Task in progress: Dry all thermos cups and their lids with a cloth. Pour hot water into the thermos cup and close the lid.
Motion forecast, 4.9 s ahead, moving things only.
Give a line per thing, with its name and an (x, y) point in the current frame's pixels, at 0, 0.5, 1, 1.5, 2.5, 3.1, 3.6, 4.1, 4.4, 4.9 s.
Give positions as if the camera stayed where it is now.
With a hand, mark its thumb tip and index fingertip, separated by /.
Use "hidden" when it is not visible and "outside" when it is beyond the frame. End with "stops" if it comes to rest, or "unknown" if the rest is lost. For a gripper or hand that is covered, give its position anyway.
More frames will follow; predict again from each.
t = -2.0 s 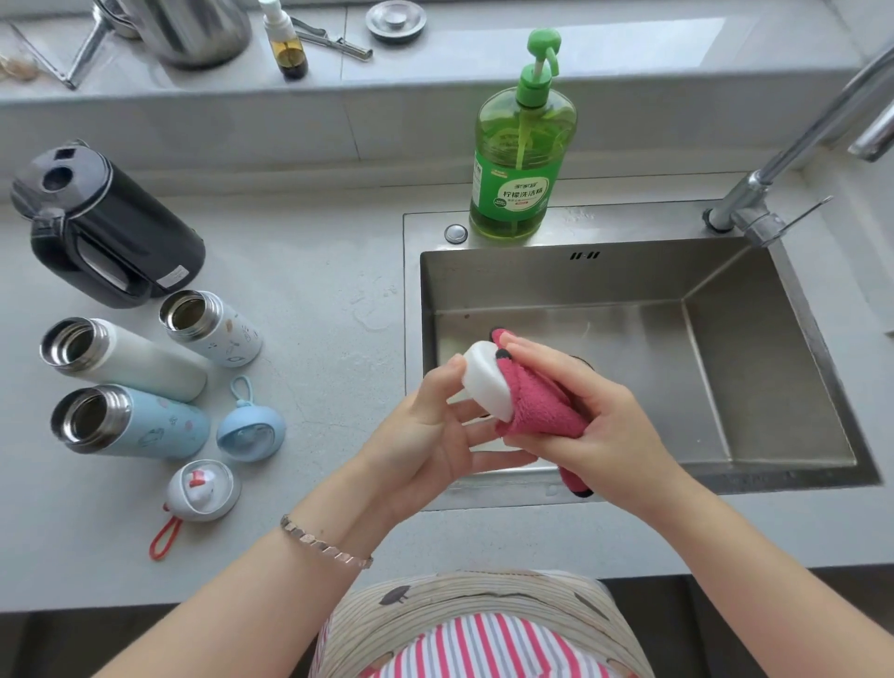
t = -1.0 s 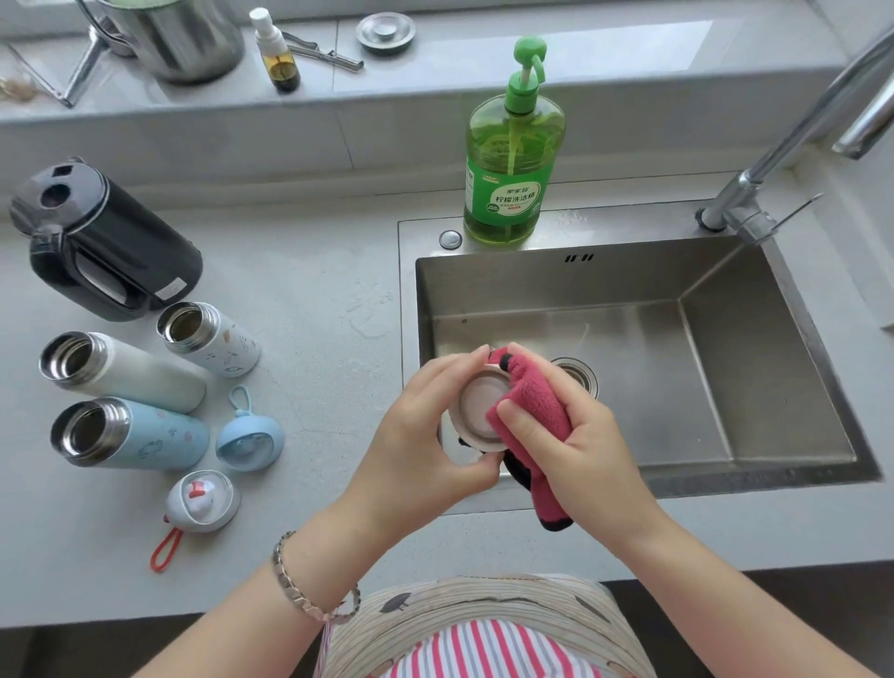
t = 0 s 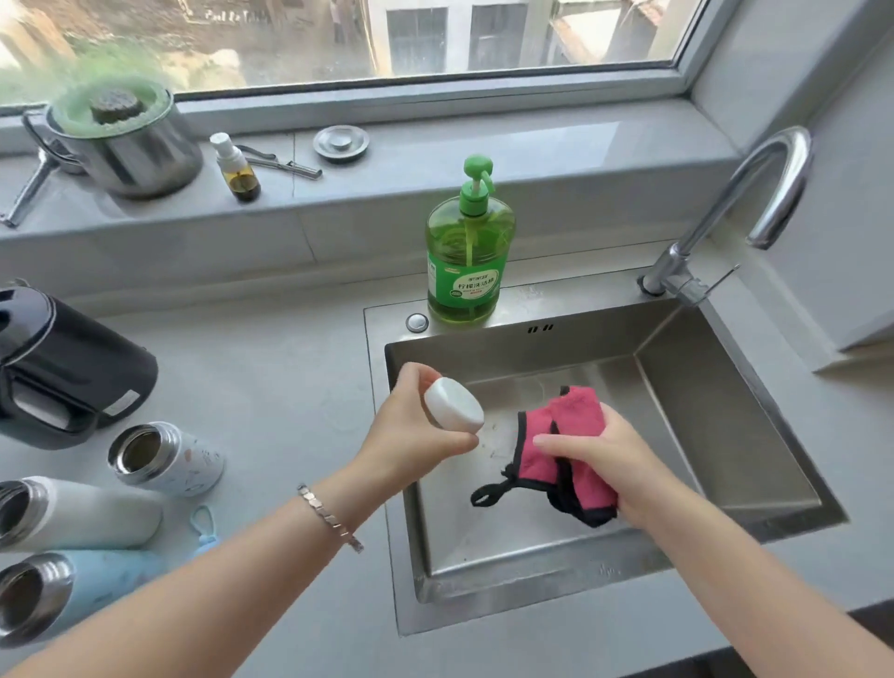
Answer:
pink cloth with black trim: (564, 450) (585, 182) (538, 154) stops
flat white lid: (454, 405) (495, 306) (470, 297) (432, 439) (289, 606) stops
black electric kettle: (67, 369) (67, 369) (67, 369) (67, 369) (67, 369) (66, 351) (123, 353) (139, 353) (203, 335) (270, 396)
small patterned white thermos: (166, 459) (166, 459) (166, 459) (166, 459) (166, 459) (166, 459) (166, 459) (166, 459) (167, 454) (201, 458)
left hand: (478, 437)/(447, 383) (540, 306)/(502, 268) (522, 284)/(480, 254) (483, 468)/(432, 406) outside outside outside outside (78, 463)/(101, 402) (124, 482)/(185, 423)
right hand: (528, 445)/(544, 420) (598, 154)/(587, 155) (534, 184)/(542, 141) (422, 450)/(410, 388) (196, 519)/(209, 477) outside (86, 368)/(91, 358) (93, 343)/(117, 358) (161, 328)/(187, 344) (212, 400)/(244, 412)

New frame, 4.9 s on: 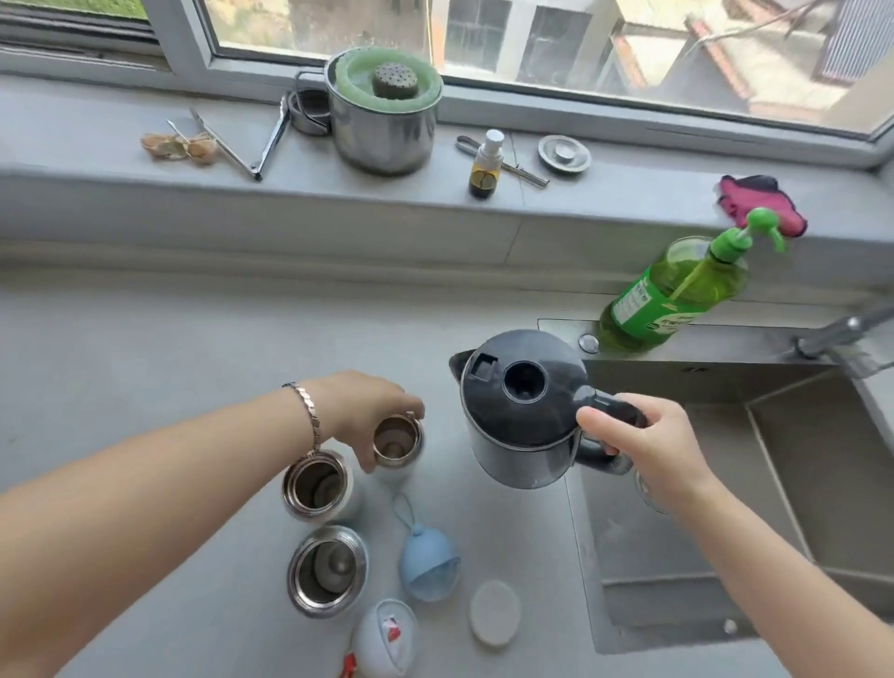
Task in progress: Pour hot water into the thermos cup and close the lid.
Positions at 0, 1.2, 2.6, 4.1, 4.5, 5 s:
black electric kettle: (524, 407) (485, 424) (495, 428) (482, 434) (455, 418) (474, 429)
small patterned white thermos: (397, 445) (376, 408) (377, 407) (373, 406) (343, 384) (308, 373)
left hand: (377, 466)/(420, 414) (373, 434)/(379, 374) (372, 435)/(377, 371) (369, 437)/(375, 371) (349, 404)/(338, 363) (320, 388)/(279, 328)
right hand: (569, 419)/(608, 439) (494, 414)/(533, 427) (484, 406)/(540, 419) (474, 416)/(523, 437) (478, 426)/(513, 446) (504, 427)/(541, 463)

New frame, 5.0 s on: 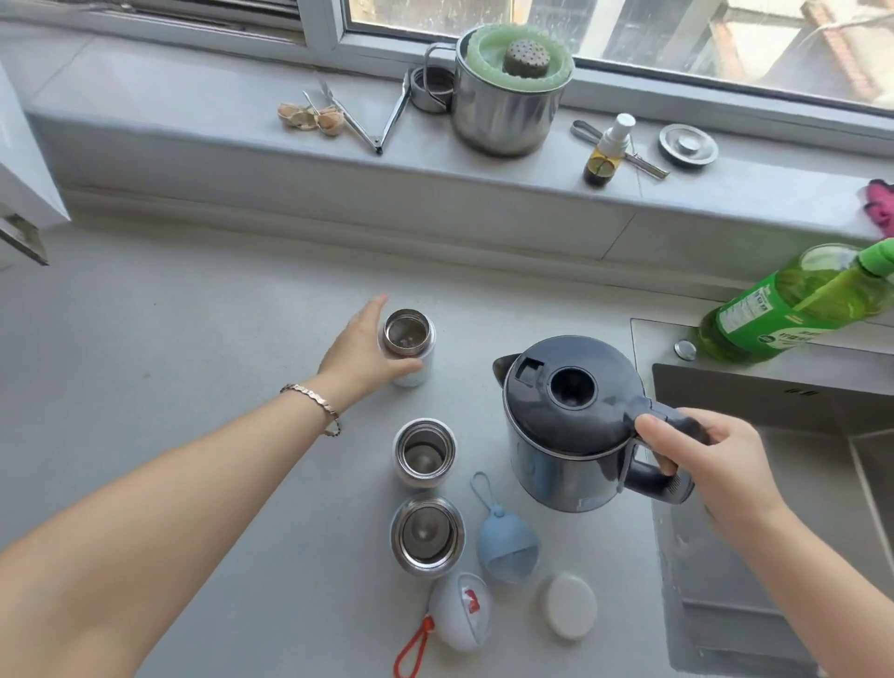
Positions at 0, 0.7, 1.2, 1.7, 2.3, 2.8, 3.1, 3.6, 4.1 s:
black electric kettle: (573, 421) (565, 488) (559, 489) (565, 496) (574, 494) (572, 496) (573, 493) (578, 494) (583, 494)
left hand: (422, 361)/(386, 299) (442, 481)/(429, 410) stops
right hand: (626, 421)/(673, 463) (593, 460)/(679, 481) (578, 454)/(674, 477) (573, 459)/(670, 474) (582, 464)/(680, 472) (579, 462)/(688, 472) (576, 464)/(682, 462) (569, 461)/(687, 460) (569, 459)/(699, 454)

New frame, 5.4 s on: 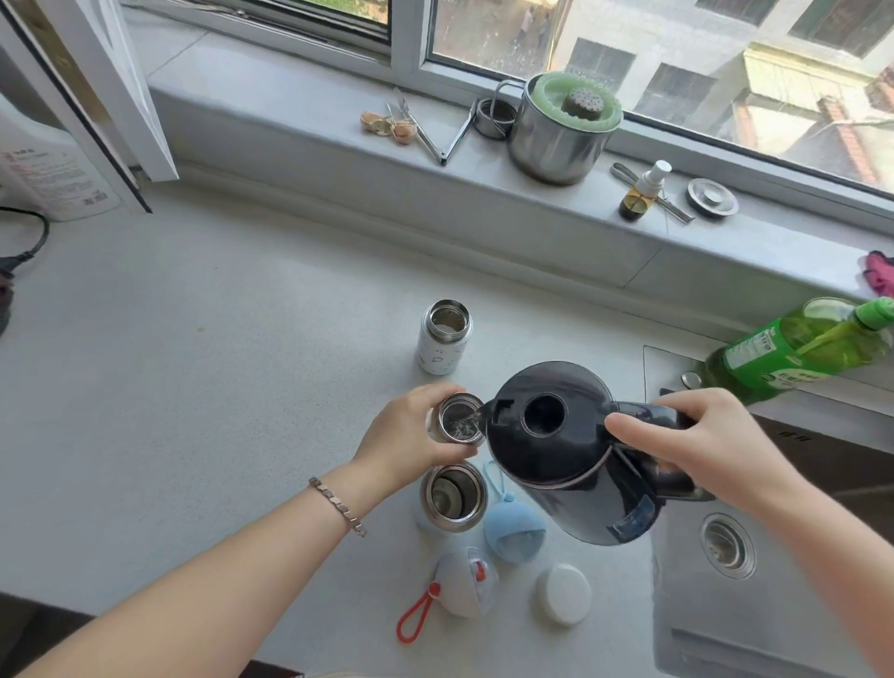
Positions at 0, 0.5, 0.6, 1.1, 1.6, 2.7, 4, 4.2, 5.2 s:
black electric kettle: (570, 449) (596, 426) (599, 431) (606, 470) (602, 505) (612, 469) (613, 462) (609, 458) (593, 444)
tall cream thermos: (458, 421) (399, 360) (385, 345) (378, 342) stops
light blue thermos: (453, 496) (453, 496) (453, 496) (453, 496) (461, 460) (467, 452) stops
left hand: (475, 446)/(469, 392) (426, 357)/(411, 327) (411, 339)/(394, 314) (468, 472)/(432, 346) (471, 495)/(455, 422) (475, 487)/(460, 414) stops
right hand: (603, 424)/(658, 451) (655, 427)/(690, 468) (658, 433)/(690, 471) (659, 466)/(703, 503) (625, 471)/(707, 499) (595, 440)/(694, 445) (577, 436)/(676, 440) (569, 432)/(668, 437) (546, 420)/(637, 418)

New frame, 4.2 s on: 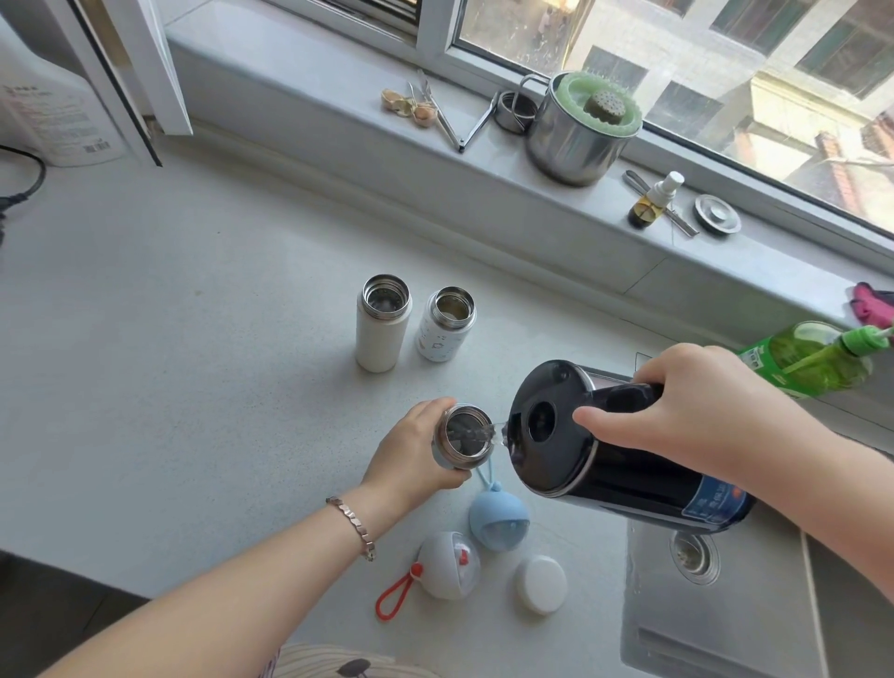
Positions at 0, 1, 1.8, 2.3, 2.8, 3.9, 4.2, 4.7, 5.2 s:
black electric kettle: (617, 447) (608, 432) (601, 429) (580, 460) (584, 349) (488, 262) stops
light blue thermos: (462, 438) (466, 437) (466, 437) (461, 437) (463, 437) (454, 440) (460, 432) (501, 461) (527, 486)
blue domed lid with loop: (499, 520) (499, 520) (499, 520) (499, 520) (499, 520) (497, 511) (518, 496) (567, 438) (586, 464)
left hand: (467, 472)/(457, 400) (472, 469)/(462, 398) (470, 470)/(461, 398) (467, 472)/(460, 406) (468, 471)/(456, 412) (466, 486)/(457, 416) (484, 477)/(466, 414) (525, 507)/(518, 430) (554, 531)/(555, 449)
right hand: (576, 421)/(672, 433) (555, 407)/(646, 412) (539, 400)/(627, 400) (587, 437)/(672, 457) (633, 333)/(647, 384) (476, 520)/(508, 490) (501, 506)/(534, 484) (554, 469)/(560, 377) (560, 483)/(614, 449)

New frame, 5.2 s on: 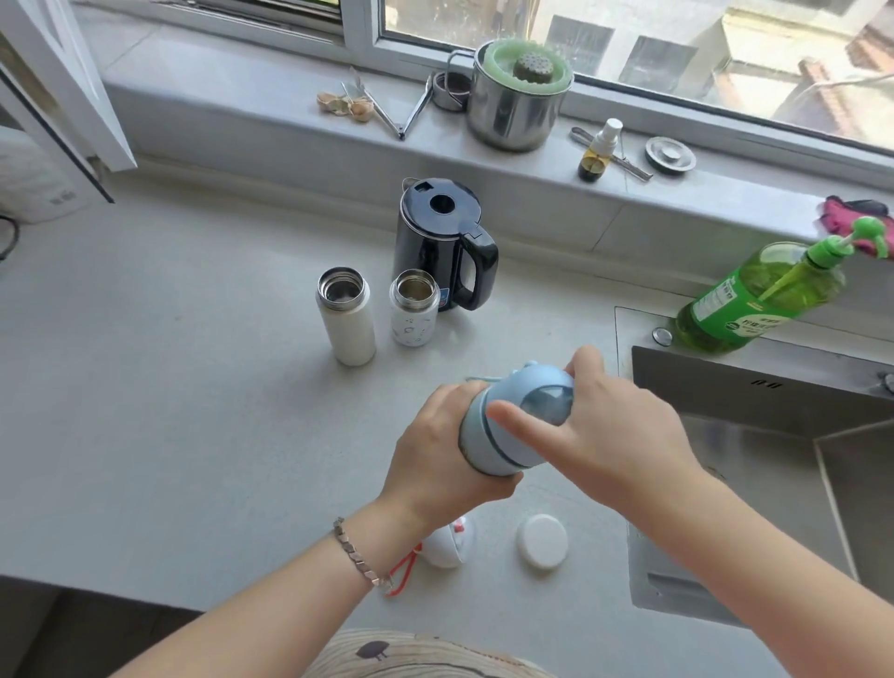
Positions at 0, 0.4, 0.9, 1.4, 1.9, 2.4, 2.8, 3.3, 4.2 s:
light blue thermos: (483, 438) (487, 439) (483, 447) (475, 461) (467, 441) (465, 385) (454, 375) (479, 376) (485, 379)
blue domed lid with loop: (531, 405) (535, 416) (526, 425) (527, 412) (509, 380) (508, 349) (492, 342) (506, 343) (508, 345)
white domed lid with red loop: (447, 542) (447, 542) (447, 542) (447, 542) (447, 542) (447, 542) (447, 542) (447, 542) (458, 512)
left hand: (519, 477)/(507, 399) (517, 479)/(504, 401) (518, 487)/(503, 407) (518, 490)/(513, 420) (506, 469)/(494, 403) (508, 397)/(479, 354) (492, 413)/(481, 342) (402, 443)/(406, 429) (389, 454)/(388, 433)
right hand: (490, 420)/(557, 388) (505, 450)/(508, 354) (494, 433)/(507, 367) (503, 475)/(487, 362) (481, 442)/(494, 326) (445, 357)/(507, 310) (441, 370)/(485, 306) (468, 353)/(508, 316) (459, 536)/(445, 473)

